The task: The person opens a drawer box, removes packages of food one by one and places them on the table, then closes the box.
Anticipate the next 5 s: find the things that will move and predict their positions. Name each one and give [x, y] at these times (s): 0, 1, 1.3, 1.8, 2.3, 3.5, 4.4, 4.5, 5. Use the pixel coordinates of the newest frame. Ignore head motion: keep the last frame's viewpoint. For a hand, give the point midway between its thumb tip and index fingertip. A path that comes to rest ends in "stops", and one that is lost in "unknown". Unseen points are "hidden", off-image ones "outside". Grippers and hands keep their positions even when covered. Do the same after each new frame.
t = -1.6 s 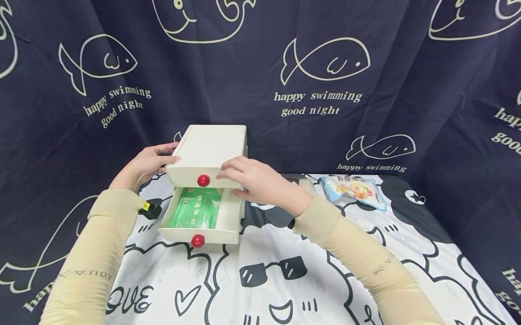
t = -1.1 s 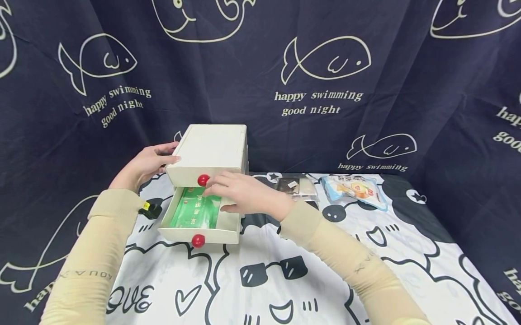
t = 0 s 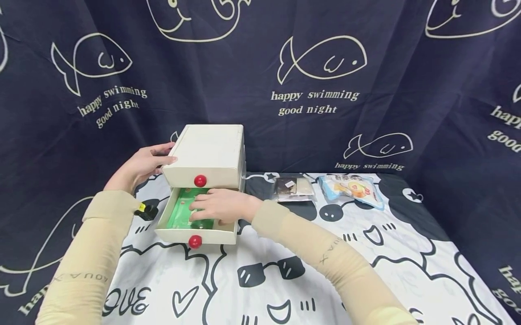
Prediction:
right hand: [208, 223] [195, 224] [195, 225] [191, 224] [192, 224] [192, 210] [197, 204] stops

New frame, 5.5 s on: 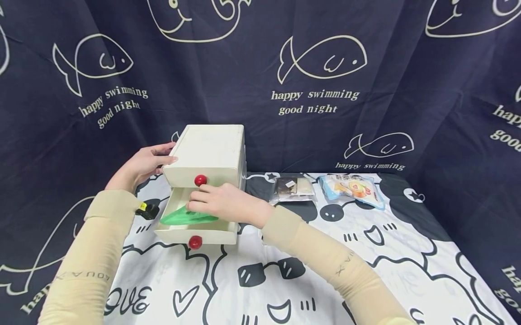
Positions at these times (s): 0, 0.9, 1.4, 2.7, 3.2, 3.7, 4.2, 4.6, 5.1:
green food packet: [188, 217] [187, 223] [193, 221] [241, 206] [259, 204] [268, 208] [272, 211] [278, 214] [292, 213]
right hand: [198, 207] [196, 213] [203, 210] [251, 197] [270, 195] [281, 198] [283, 202] [286, 204] [285, 207]

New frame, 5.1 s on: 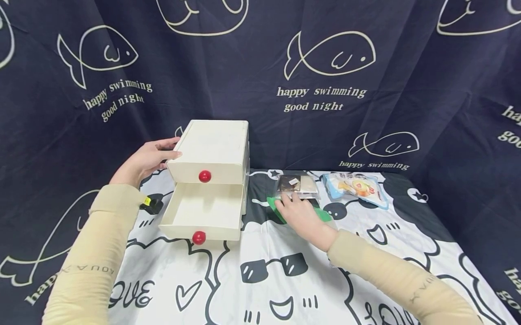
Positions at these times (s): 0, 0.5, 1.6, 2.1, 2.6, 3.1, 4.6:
right hand: [290, 204] [289, 202] [287, 210] [288, 219] [285, 226] [280, 226] [245, 217]

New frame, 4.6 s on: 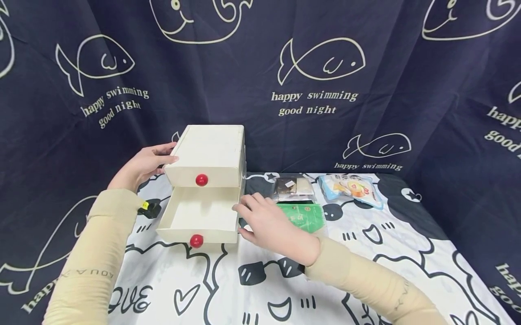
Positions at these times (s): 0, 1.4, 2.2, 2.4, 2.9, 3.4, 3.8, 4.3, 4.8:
white middle drawer with red knob: [199, 222] [198, 217] [199, 218] [200, 218] [201, 213] [202, 206] [203, 199] [194, 199] [194, 196]
right hand: [241, 219] [198, 244] [196, 245] [196, 244] [197, 238] [200, 227] [202, 218] [205, 207] [209, 203]

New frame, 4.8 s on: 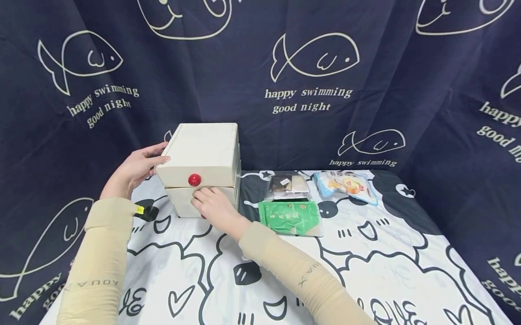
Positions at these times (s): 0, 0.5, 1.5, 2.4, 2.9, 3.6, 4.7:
white middle drawer with red knob: [187, 196] [188, 196] [201, 195] stops
right hand: [202, 203] [202, 203] [207, 221] [204, 218] stops

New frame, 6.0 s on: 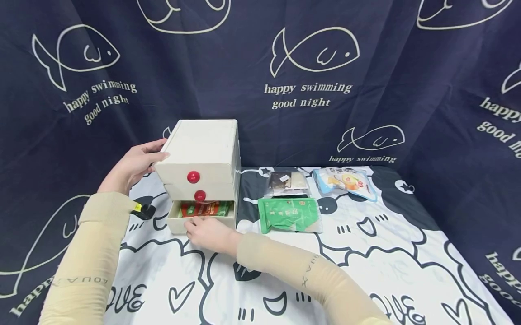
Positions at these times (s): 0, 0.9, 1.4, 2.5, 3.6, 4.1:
white bottom drawer with red knob: [199, 219] [198, 237] stops
green and orange food packet: [204, 209] [204, 209] [204, 209] [204, 209] [192, 221] [193, 221]
right hand: [198, 232] [196, 255] [196, 259] [201, 229] stops

